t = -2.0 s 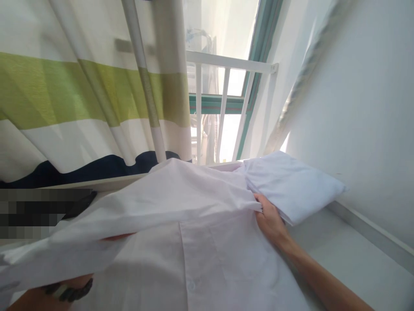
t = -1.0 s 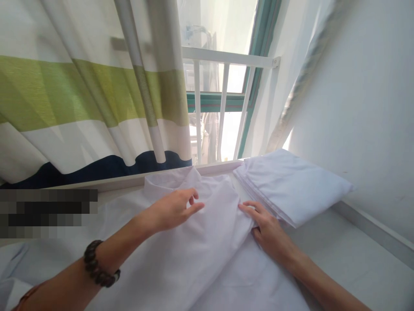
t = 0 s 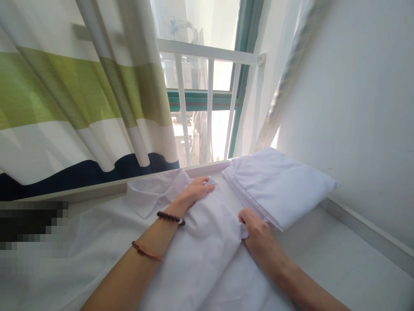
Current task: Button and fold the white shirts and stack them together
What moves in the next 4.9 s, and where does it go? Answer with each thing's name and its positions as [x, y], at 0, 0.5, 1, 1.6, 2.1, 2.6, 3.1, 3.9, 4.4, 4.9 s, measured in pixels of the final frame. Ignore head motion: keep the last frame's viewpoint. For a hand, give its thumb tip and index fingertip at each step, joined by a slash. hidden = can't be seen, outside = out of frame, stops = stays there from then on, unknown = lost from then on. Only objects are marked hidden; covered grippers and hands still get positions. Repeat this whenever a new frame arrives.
white collared long-sleeve shirt: [178, 255] [173, 254] [174, 255] [164, 265] [156, 269] [162, 271] [165, 266] [169, 263] [139, 289] [149, 275]
left hand: [217, 186]/[215, 186] [204, 200]/[206, 171] [212, 184]/[207, 173] [203, 198]/[198, 180] [193, 224]/[198, 208] [148, 192]/[154, 186] unknown
right hand: [251, 228]/[240, 229] [245, 235]/[236, 242] [261, 234]/[249, 236] [249, 230]/[234, 230] [240, 239]/[232, 250] [241, 242]/[229, 241] [191, 188]/[191, 186] [194, 210]/[199, 193] outside [103, 310]/outside

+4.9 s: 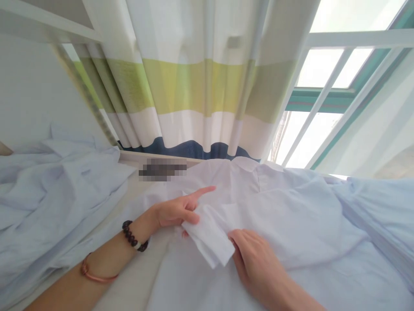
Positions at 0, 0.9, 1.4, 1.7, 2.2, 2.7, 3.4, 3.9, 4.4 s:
white collared long-sleeve shirt: [265, 242] [265, 230] [265, 231] [264, 232] [265, 233] [265, 236] stops
right hand: [232, 245]/[230, 257] [229, 229]/[237, 241] [234, 226]/[235, 242] [233, 229]/[238, 233] [231, 244]/[237, 249] [234, 237]/[239, 243] [232, 247]/[238, 259] [231, 246]/[239, 259] [233, 245]/[240, 247]

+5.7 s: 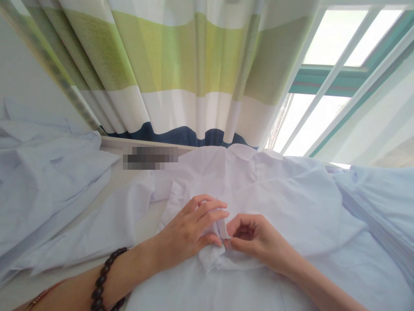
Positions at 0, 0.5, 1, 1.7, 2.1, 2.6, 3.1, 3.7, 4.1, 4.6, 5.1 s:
white collared long-sleeve shirt: [262, 231] [262, 231] [261, 231] [263, 233] [263, 233] [262, 233] [265, 236] [264, 248] [265, 251] [252, 235] [255, 226]
left hand: [223, 241]/[227, 219] [219, 234]/[219, 236] [218, 229]/[216, 235] [212, 230]/[216, 234] [210, 229]/[212, 236] [199, 238]/[204, 243] [196, 228]/[203, 210] [146, 245]/[163, 234] [179, 225]/[166, 228] unknown
right hand: [222, 242]/[230, 243] [221, 238]/[227, 239] [222, 243]/[225, 247] [227, 241]/[221, 246] [228, 244]/[214, 245] [226, 239]/[210, 240] [228, 264]/[217, 242] [231, 288]/[216, 278] outside/[195, 264] [270, 221]/[264, 197] [341, 234]/[320, 205]

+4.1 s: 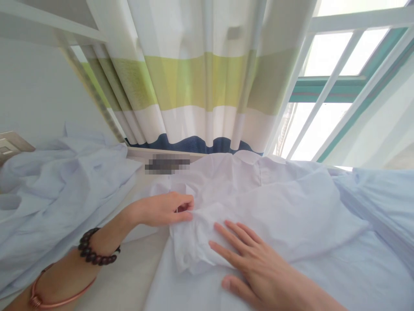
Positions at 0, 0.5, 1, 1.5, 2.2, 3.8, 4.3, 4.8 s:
white collared long-sleeve shirt: [267, 238] [258, 230] [260, 221] [256, 217] [255, 215] [247, 212] [248, 211] [255, 212]
right hand: [223, 287]/[209, 248] [274, 217]/[269, 196] [342, 230]/[322, 203] [348, 223]/[344, 207] [363, 227]/[345, 219] [410, 220]/[375, 206] [364, 252]/[335, 205] [367, 253]/[367, 223]

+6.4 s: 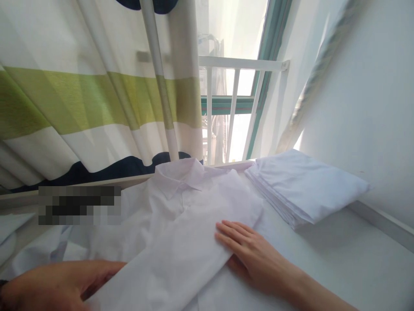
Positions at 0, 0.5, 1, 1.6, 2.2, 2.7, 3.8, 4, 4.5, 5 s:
white collared long-sleeve shirt: [188, 246] [193, 239] [195, 231] [193, 232] [188, 237] [188, 236] [192, 239] [191, 239] [192, 239] [191, 234]
right hand: [230, 257]/[214, 238] [263, 220]/[263, 196] [268, 217]/[263, 202] [262, 205]/[262, 197] [255, 220]/[267, 230] [259, 217]/[268, 227] [264, 208]/[258, 206] [271, 205]/[265, 210] [269, 209]/[248, 196] [262, 213]/[253, 199]

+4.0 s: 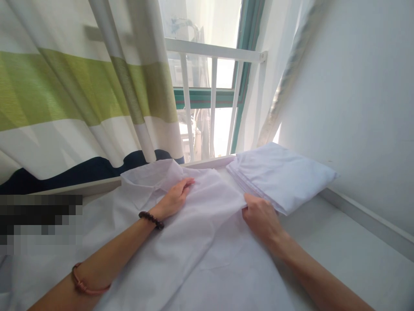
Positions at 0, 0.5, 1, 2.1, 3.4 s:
white collared long-sleeve shirt: [165, 249] [165, 249] [165, 243] [166, 236] [163, 246]
left hand: [190, 189]/[196, 184] [197, 205]/[200, 189] [214, 174]/[207, 184] unknown
right hand: [249, 203]/[244, 208] [247, 207]/[227, 194] [241, 211]/[232, 197] [246, 206]/[230, 202] [242, 212]/[223, 206]

